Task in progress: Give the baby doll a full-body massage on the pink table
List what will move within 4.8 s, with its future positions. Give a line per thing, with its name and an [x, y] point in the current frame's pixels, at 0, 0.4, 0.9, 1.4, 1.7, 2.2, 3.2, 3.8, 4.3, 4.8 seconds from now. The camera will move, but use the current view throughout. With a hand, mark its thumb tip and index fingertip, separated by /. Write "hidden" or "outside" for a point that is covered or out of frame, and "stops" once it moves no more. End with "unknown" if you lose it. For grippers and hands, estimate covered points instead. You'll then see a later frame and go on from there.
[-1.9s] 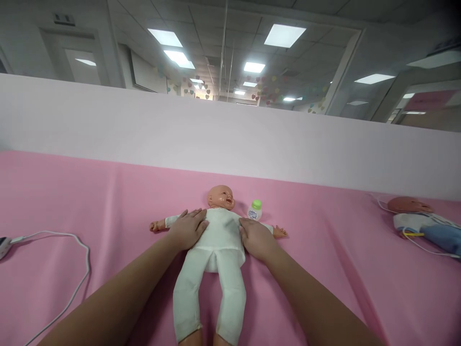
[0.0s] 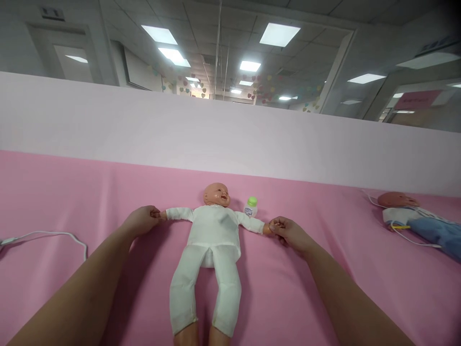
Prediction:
left hand: [166, 221]/[160, 219] [166, 209]/[161, 207] [163, 209]/[164, 208] [167, 211]/[164, 209] [165, 209]/[164, 210] [166, 210]/[164, 211] [167, 214]/[167, 209] stops
right hand: [269, 226]/[273, 229] [268, 224]/[268, 224] [268, 219]/[266, 222] [270, 226]/[271, 226] [270, 219]/[271, 226] [270, 226]/[270, 223] [270, 227]/[268, 222] [269, 222]/[265, 222] [268, 228]/[266, 223] [272, 218]/[270, 220]

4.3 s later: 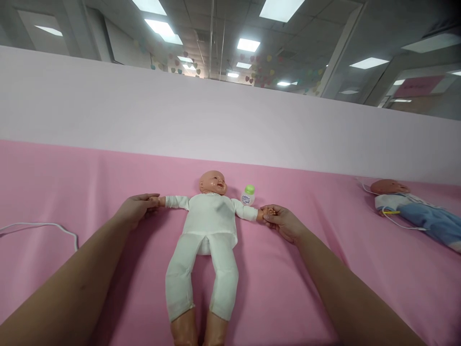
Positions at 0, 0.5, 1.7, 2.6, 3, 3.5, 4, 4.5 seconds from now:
right hand: [264, 216]/[262, 211] [269, 205]/[266, 208] [266, 211]/[268, 209] [267, 206]/[264, 202] [257, 206]/[258, 202] [254, 201]/[256, 201] [230, 217]/[226, 205] [231, 224]/[218, 216]

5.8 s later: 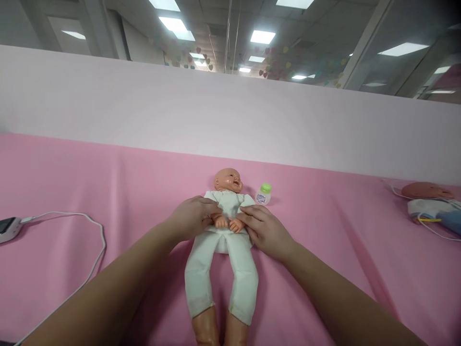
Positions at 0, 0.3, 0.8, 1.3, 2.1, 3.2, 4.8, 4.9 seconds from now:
left hand: [211, 218]/[224, 216] [212, 217]/[223, 214] [185, 189]/[183, 190] [183, 187]/[180, 189] [215, 214]/[222, 212] [182, 186]/[179, 191] [192, 190]/[188, 195] unknown
right hand: [247, 224]/[234, 217] [248, 224]/[235, 217] [273, 200]/[276, 196] [275, 199]/[280, 196] [246, 222]/[235, 218] [276, 201]/[285, 195] [272, 201]/[279, 195] [274, 201]/[281, 196]

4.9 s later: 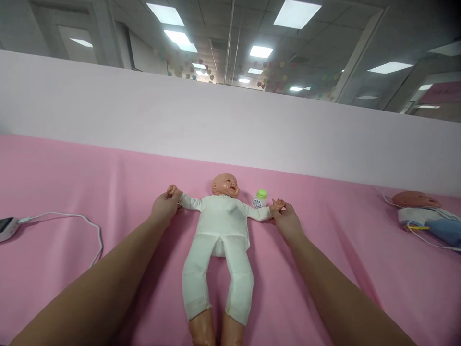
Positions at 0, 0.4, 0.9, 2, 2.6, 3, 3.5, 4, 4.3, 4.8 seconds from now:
right hand: [269, 207]/[277, 202] [268, 206]/[276, 198] [246, 226]/[233, 218] [271, 207]/[279, 201] [259, 212]/[262, 196] [242, 225]/[230, 221] [248, 219]/[244, 206] unknown

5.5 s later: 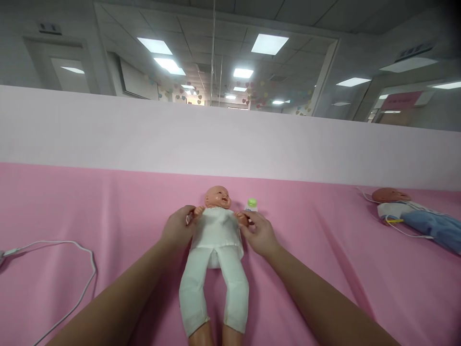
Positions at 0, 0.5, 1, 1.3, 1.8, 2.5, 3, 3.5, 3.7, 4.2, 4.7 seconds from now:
baby doll in white outfit: [216, 243] [216, 243] [216, 242] [215, 240] [212, 240] [219, 240] [222, 241] [219, 239] [220, 240] [218, 243] [222, 251]
left hand: [198, 215]/[198, 214] [171, 210]/[166, 212] [167, 214]/[161, 206] [169, 216]/[166, 211] [185, 299]/[190, 265] [142, 301]/[148, 288] [179, 310]/[164, 279] [208, 240]/[202, 230] [208, 248]/[201, 231] [180, 342]/[170, 302] [183, 340]/[173, 298]
right hand: [242, 224]/[239, 213] [264, 219]/[268, 214] [263, 218]/[268, 212] [263, 218]/[268, 212] [262, 219]/[270, 210] [262, 219]/[274, 209] [257, 215]/[261, 201] [232, 233]/[221, 228] [236, 234]/[224, 226] [265, 211]/[267, 209] [262, 212]/[263, 206]

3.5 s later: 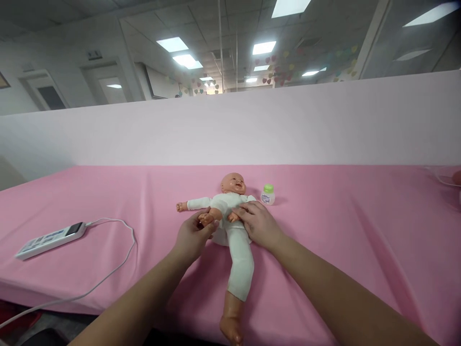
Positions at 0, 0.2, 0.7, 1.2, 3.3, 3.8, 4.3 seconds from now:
baby doll in white outfit: [230, 221] [230, 222] [229, 225] [231, 231] stops
left hand: [217, 221]/[214, 212] [217, 227]/[212, 213] [191, 296]/[186, 267] [191, 295]/[185, 264] [213, 245]/[209, 227] unknown
right hand: [244, 217]/[232, 211] [247, 218]/[235, 210] [281, 196]/[284, 194] [276, 197]/[278, 191] [246, 218]/[235, 211] [280, 199]/[283, 197] [263, 200]/[267, 187]

